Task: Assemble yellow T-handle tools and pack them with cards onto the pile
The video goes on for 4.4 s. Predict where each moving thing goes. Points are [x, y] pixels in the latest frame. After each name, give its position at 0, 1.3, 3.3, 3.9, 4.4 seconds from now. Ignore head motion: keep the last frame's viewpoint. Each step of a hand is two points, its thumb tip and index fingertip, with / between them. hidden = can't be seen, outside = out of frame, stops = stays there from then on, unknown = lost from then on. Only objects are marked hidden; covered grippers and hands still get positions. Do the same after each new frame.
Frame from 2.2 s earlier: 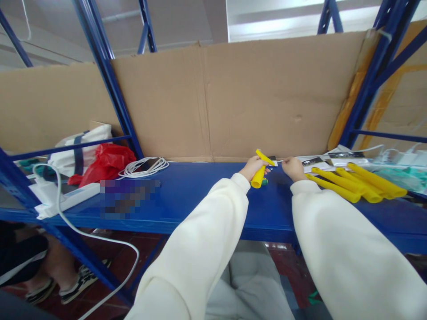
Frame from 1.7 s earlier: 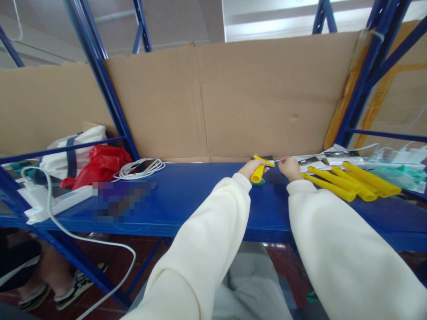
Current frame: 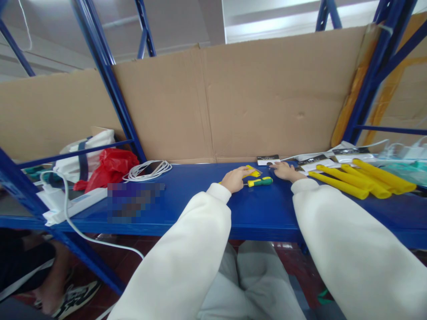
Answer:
small yellow clamp plate: hidden hidden hidden [255, 171] [267, 163]
black and white packaging card: [268, 160] [259, 161] [268, 160] stops
right hand: [274, 170]/[267, 166] [262, 164]/[262, 166] [282, 170]/[278, 169] [259, 173]/[245, 168] [266, 162]/[265, 161]

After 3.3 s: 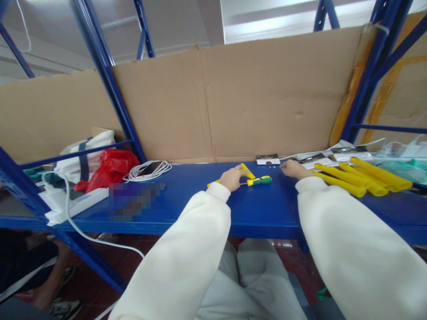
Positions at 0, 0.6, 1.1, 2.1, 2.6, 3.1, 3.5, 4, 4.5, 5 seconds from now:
yellow T-shaped scraper handle: [238, 173] [245, 174] [244, 173] [243, 172] [243, 173] [243, 170] [246, 164] [250, 159] [245, 164] [247, 165]
small yellow clamp plate: hidden [254, 171] [266, 162] [263, 170] [268, 169] stops
metal scraper blade: hidden hidden hidden hidden hidden [263, 163] [259, 161] [272, 154] [275, 156] [274, 159]
left hand: [236, 179]/[249, 172] [240, 179]/[253, 172] [237, 179]/[250, 169] [237, 179]/[250, 170] [237, 179]/[250, 170] [236, 175]/[249, 164] [239, 175]/[249, 161] [246, 170]/[251, 162] [249, 171]/[247, 167] [255, 170]/[250, 165]
right hand: [281, 169]/[277, 168] [258, 172]/[244, 168] [265, 162]/[264, 160] [269, 173]/[259, 173] [275, 172]/[264, 174] [260, 156]/[258, 158] [254, 160]/[254, 161] [272, 151]/[271, 146] [274, 155]/[274, 151] [273, 155]/[271, 152]

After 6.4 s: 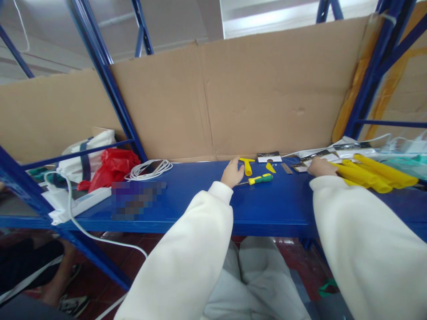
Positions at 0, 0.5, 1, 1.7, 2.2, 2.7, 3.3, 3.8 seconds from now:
yellow T-shaped scraper handle: [347, 181] [345, 179] [338, 168] [252, 148] [261, 176] [255, 177] [213, 161] [211, 161]
black and white packaging card: [312, 158] [311, 158] [307, 145] [239, 142] [242, 147] [240, 150] [236, 155] [234, 158]
left hand: [242, 166]/[242, 156] [242, 168]/[242, 158] [243, 169]/[242, 158] [236, 154]/[235, 150] [242, 156]/[244, 152] [239, 154]/[242, 156] [211, 155]/[217, 153] [217, 158]/[214, 155]
right hand: [312, 166]/[313, 162] [312, 166]/[315, 160] [313, 149]/[313, 145] [247, 149]/[246, 140] [246, 155]/[249, 144] [243, 157]/[247, 147] [247, 154]/[250, 158] [244, 151]/[252, 159]

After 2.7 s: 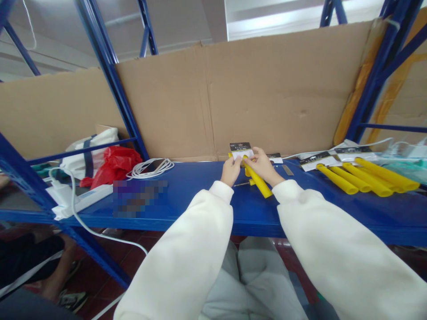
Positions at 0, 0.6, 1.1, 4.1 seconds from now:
yellow T-shaped scraper handle: [256, 178] [215, 161] [213, 161] [231, 174]
black and white packaging card: [242, 150] [237, 155] [236, 158] [263, 156]
left hand: [240, 155]/[243, 156] [212, 155]/[218, 153] [219, 158]/[216, 154] [232, 162]/[220, 157]
right hand: [244, 158]/[249, 148] [248, 154]/[251, 159] [245, 151]/[253, 159] [268, 158]/[268, 155]

